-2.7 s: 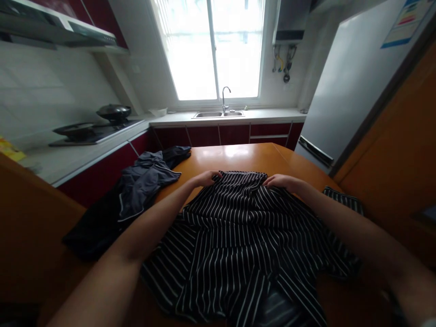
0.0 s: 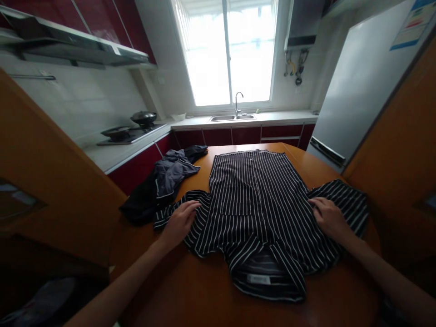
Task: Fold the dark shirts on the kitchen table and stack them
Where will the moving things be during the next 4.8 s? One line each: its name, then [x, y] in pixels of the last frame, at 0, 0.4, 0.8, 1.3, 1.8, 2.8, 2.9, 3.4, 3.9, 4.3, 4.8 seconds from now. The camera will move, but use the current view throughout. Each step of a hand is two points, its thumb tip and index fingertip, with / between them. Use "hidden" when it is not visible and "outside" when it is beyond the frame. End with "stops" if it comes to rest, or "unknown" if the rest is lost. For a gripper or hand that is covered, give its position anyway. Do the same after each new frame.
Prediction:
black shirt with white stripes: [255, 196] [255, 197] [256, 201] [254, 204] stops
left hand: [197, 215]/[204, 207] [179, 226]/[187, 223] [209, 208]/[214, 203] [234, 179]/[230, 174] [241, 169]/[239, 165] [232, 174]/[228, 168] [233, 174]/[229, 168] [220, 172]/[221, 169] [218, 175]/[210, 178] [215, 180]/[205, 177] [248, 183]/[247, 175]
right hand: [314, 209]/[308, 203] [336, 217]/[332, 218] [298, 199]/[296, 195] [271, 179]/[272, 173] [254, 173]/[255, 167] stops

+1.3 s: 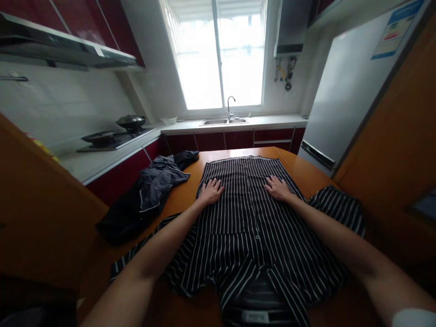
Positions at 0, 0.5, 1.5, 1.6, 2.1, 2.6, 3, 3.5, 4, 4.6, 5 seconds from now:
left hand: [226, 187]/[222, 181] [234, 176]/[232, 171] [224, 181]/[220, 175] [225, 181]/[221, 175] [212, 179]/[213, 176] [209, 184]/[201, 187] [206, 188]/[196, 186] [241, 191]/[240, 182] [234, 184]/[227, 178] [234, 168]/[231, 165] [245, 170]/[243, 165]
right hand: [264, 185]/[266, 179] [247, 180]/[248, 174] stops

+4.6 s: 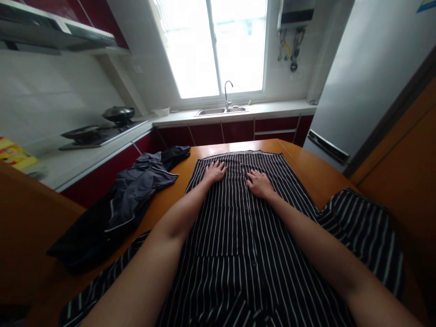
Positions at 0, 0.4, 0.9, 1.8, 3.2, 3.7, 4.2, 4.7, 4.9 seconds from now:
left hand: [229, 168]/[226, 163] [243, 170]/[240, 163] [235, 167]/[231, 161] [227, 173]/[225, 166] [230, 183]/[224, 175] [229, 184]/[225, 175] [231, 187]/[231, 178] [217, 196]/[215, 185] [215, 196]/[214, 186]
right hand: [247, 181]/[247, 175] [247, 181]/[247, 174] [247, 181]/[247, 174] [247, 181]/[247, 174] [247, 181]/[247, 173] [261, 167]/[264, 161] [235, 186]/[235, 177] stops

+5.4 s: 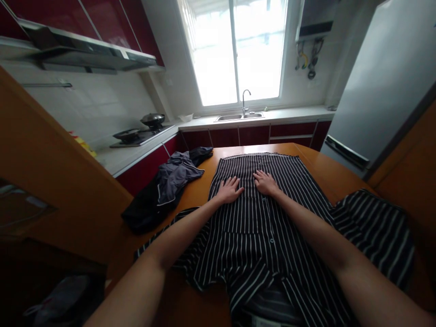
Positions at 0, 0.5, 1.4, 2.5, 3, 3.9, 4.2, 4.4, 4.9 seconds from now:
black shirt with white stripes: [262, 210] [261, 212] [261, 212] [262, 212] [264, 218] [264, 226] [265, 227] [266, 228] [267, 232]
left hand: [244, 188]/[240, 180] [246, 174]/[245, 168] [250, 172]/[250, 167] [255, 184]/[256, 179] [255, 270]/[264, 243] [235, 313]/[262, 302] [240, 323]/[261, 306] outside/[263, 319] outside
right hand: [255, 180]/[253, 174] [255, 180]/[253, 174] [254, 179]/[253, 173] [263, 203]/[263, 192] [266, 206]/[265, 195] outside/[304, 320] outside/[311, 325] outside outside

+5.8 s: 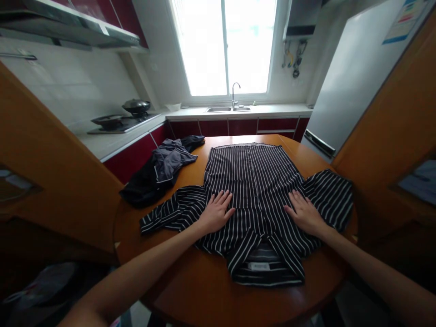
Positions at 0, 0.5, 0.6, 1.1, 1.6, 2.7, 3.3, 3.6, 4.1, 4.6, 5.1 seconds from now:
left hand: [234, 210]/[233, 196] [247, 176]/[244, 170] [246, 170]/[242, 165] [226, 156]/[222, 152] [227, 154]/[224, 151] [232, 170]/[230, 165] [232, 171]/[232, 167] [216, 168]/[216, 166] [207, 175]/[203, 175] [210, 172]/[204, 174] [210, 172]/[201, 175]
right hand: [284, 208]/[287, 195] [251, 177]/[250, 170] [248, 172]/[248, 166] stops

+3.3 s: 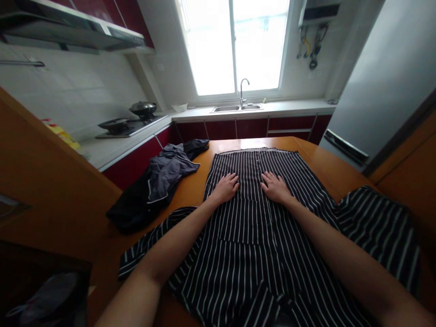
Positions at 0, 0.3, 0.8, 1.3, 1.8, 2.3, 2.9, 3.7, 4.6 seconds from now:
left hand: [239, 184]/[240, 178] [221, 179]/[221, 177] [210, 189]/[204, 189] [213, 185]/[206, 188] [213, 186]/[202, 189] [219, 177]/[216, 176] [232, 173]/[227, 167] [231, 160]/[227, 156] [248, 206]/[248, 189]

